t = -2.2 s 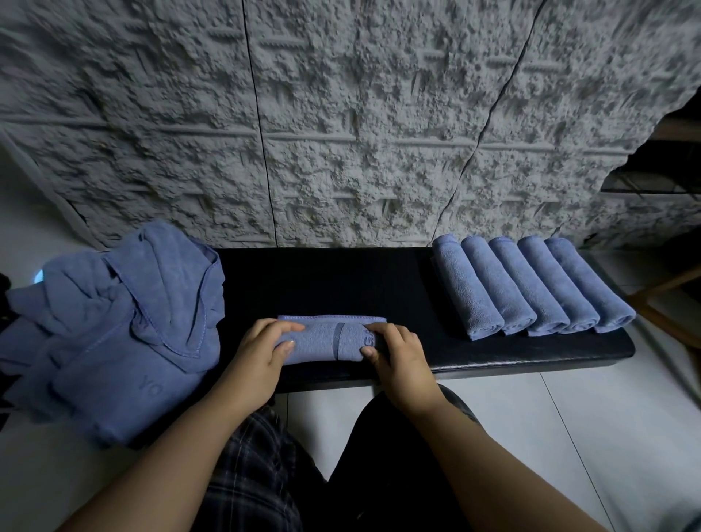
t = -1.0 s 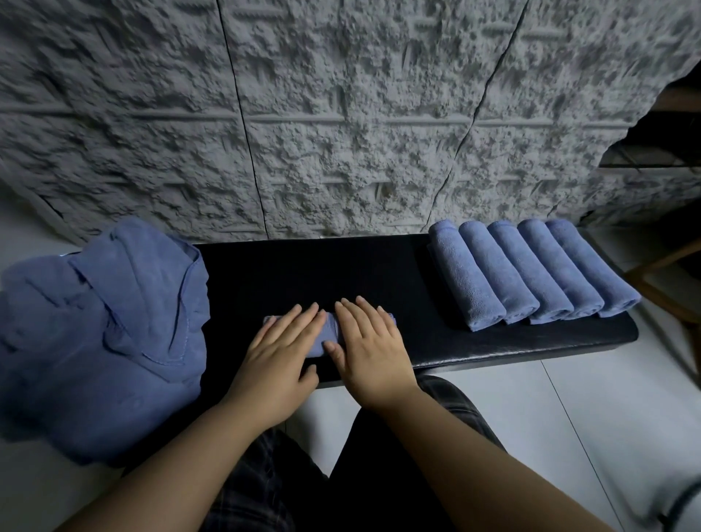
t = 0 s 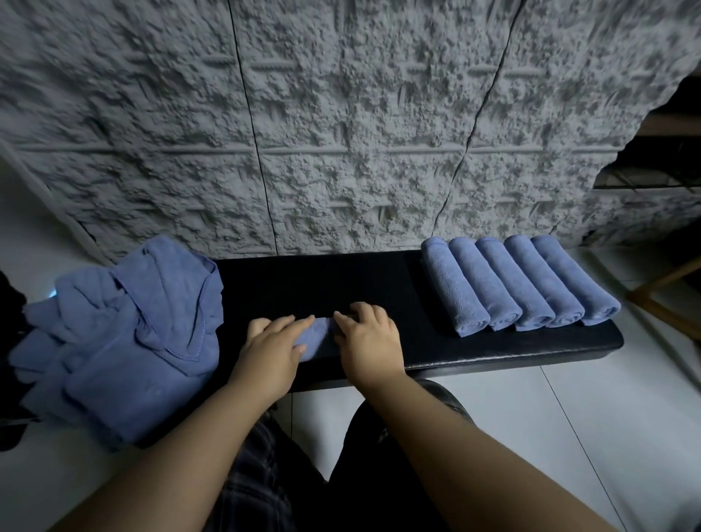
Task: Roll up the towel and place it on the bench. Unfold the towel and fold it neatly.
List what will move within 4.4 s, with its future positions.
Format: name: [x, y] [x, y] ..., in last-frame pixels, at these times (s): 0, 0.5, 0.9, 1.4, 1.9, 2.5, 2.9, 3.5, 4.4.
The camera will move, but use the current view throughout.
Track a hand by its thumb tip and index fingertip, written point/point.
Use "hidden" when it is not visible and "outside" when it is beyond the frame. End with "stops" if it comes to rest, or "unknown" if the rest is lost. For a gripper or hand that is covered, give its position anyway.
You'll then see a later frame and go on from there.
blue towel with printed lettering: [318, 338] [337, 330] [348, 309] [402, 280] [518, 256] [575, 247] [571, 255] [568, 257] [574, 262]
left hand: [303, 336]/[311, 303] [320, 354]/[316, 325] [345, 336]/[340, 318] [399, 308]/[387, 285] [472, 303]/[463, 281] [452, 310]/[456, 296] [452, 320]/[456, 306] [443, 320]/[450, 305] [234, 385]/[224, 347]
right hand: [339, 334]/[337, 316] [338, 347]/[343, 357] [344, 320]/[353, 327] [404, 315]/[392, 297] [527, 284]/[531, 292] [591, 253]/[591, 260] [594, 273]/[592, 283] [581, 278]/[610, 312] [352, 359]/[371, 324]

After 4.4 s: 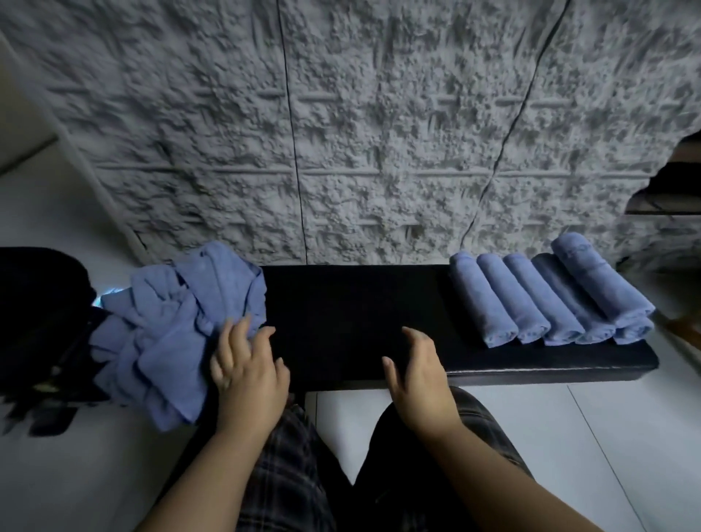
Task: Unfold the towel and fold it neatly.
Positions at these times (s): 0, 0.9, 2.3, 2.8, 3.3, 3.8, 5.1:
blue towel with stitched hem: [222, 291] [234, 294] [330, 358] [321, 328] [353, 351] [307, 296] [323, 366]
left hand: [275, 376]/[268, 340] [287, 331]/[281, 331] [325, 300]/[323, 301] [197, 226]/[186, 252] [459, 326]/[343, 106] unknown
right hand: [384, 358]/[402, 327] [378, 369]/[387, 340] [347, 374]/[354, 371] [372, 266]/[394, 293] [386, 43]/[388, 243] [370, 264]/[428, 303] [432, 249]/[489, 267]

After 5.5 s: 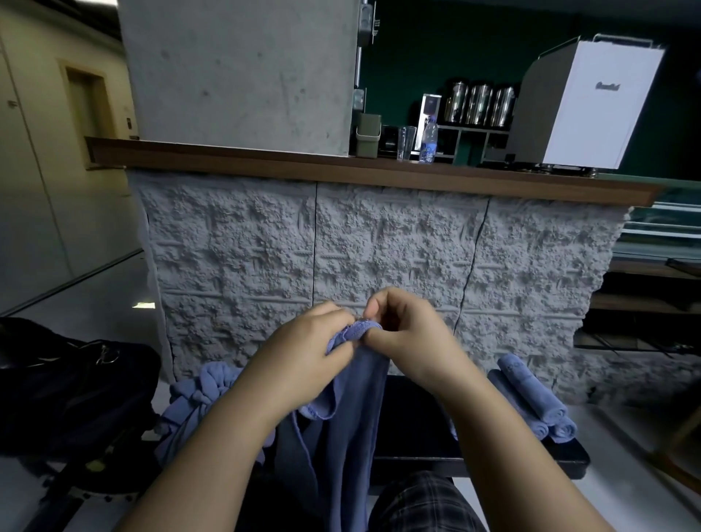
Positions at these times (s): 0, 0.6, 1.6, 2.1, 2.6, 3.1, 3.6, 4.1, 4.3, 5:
blue towel with stitched hem: [342, 428] [345, 376] [358, 398] [345, 377] [337, 422] [341, 413] [372, 429] [362, 427] [366, 430] [366, 432]
left hand: [354, 338]/[340, 345] [305, 257]/[323, 259] [349, 289]/[350, 295] [273, 260]/[284, 254] [301, 287]/[310, 294] [337, 319]/[331, 330] [382, 380]/[384, 353] [365, 351]/[363, 349] [376, 360]/[386, 352] [374, 363]/[365, 352]
right hand: [357, 334]/[364, 321] [416, 330]/[414, 329] [389, 308]/[406, 319] [405, 339]/[440, 356] [334, 337]/[367, 352] [346, 360]/[343, 358] [369, 356]/[364, 356] [381, 347]/[366, 355] [380, 350]/[371, 359] [380, 369]/[360, 365]

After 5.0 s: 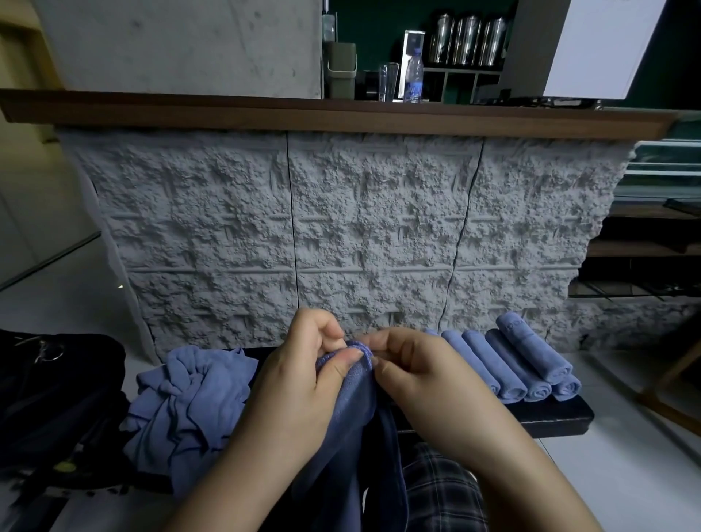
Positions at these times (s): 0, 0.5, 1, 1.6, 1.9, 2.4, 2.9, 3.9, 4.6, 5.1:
blue towel with stitched hem: [348, 444] [357, 440] [374, 389] [369, 372] [368, 384] [365, 406] [348, 436] [333, 441] [338, 386] [344, 382]
left hand: [355, 350]/[341, 339] [369, 333]/[348, 351] [317, 349]/[297, 335] [251, 307]/[241, 305] [250, 317]/[242, 323] [253, 331]/[261, 335] [351, 365]/[350, 335] [335, 373]/[328, 355] [314, 352]/[298, 360] [317, 349]/[326, 327]
right hand: [363, 358]/[336, 355] [362, 344]/[354, 349] [477, 273]/[476, 280] [498, 289]/[494, 297] [500, 290]/[501, 309] [486, 319]/[473, 333] [368, 323]/[362, 338] [341, 359]/[337, 362] [397, 336]/[397, 340] [399, 330]/[400, 341]

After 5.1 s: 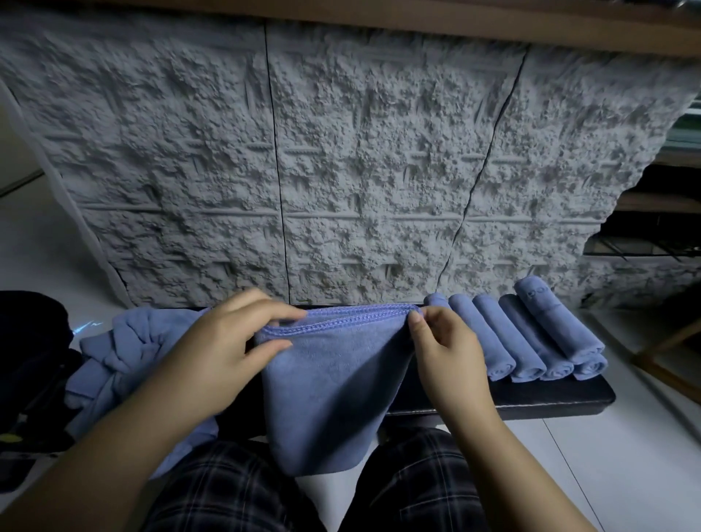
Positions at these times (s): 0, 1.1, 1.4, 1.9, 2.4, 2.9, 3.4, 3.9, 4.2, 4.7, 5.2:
blue towel with stitched hem: [332, 384] [330, 364] [330, 360] [332, 363] [330, 364] [330, 362] [330, 359] [331, 360] [331, 360] [330, 356] [332, 364]
left hand: [294, 340]/[308, 308] [310, 376]/[310, 328] [327, 425]/[320, 377] [291, 452]/[309, 404] [292, 432]/[299, 435] [299, 448]/[302, 420] [292, 405]/[292, 415] [269, 425]/[282, 412] [291, 430]/[295, 412] [283, 407]/[287, 395] [285, 397]/[285, 399]
right hand: [410, 309]/[410, 324] [349, 345]/[362, 310] [341, 397]/[340, 371] [343, 439]/[340, 402] [347, 453]/[340, 411] [367, 443]/[356, 419] [367, 402]/[371, 406] [373, 407]/[380, 402] [384, 423]/[368, 409] [373, 426]/[365, 402] [377, 392]/[375, 397]

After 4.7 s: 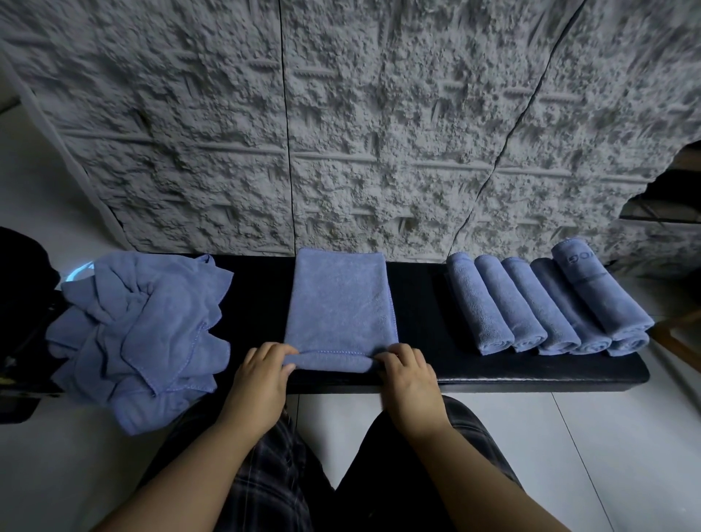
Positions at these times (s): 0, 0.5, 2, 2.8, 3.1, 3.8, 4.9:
blue towel with stitched hem: [341, 316] [343, 325] [338, 326] [344, 331] [343, 331] [343, 324] [343, 334]
left hand: [288, 367]/[292, 355] [290, 358]/[290, 359] [302, 349]/[290, 357] [303, 361]/[305, 347] [296, 345]/[297, 340] [311, 366]/[313, 336] [290, 363]/[314, 347]
right hand: [383, 392]/[376, 367] [392, 358]/[388, 363] [379, 376]/[376, 361] [388, 355]/[387, 354] [387, 344]/[395, 353] [380, 363]/[380, 340] [390, 347]/[377, 345]

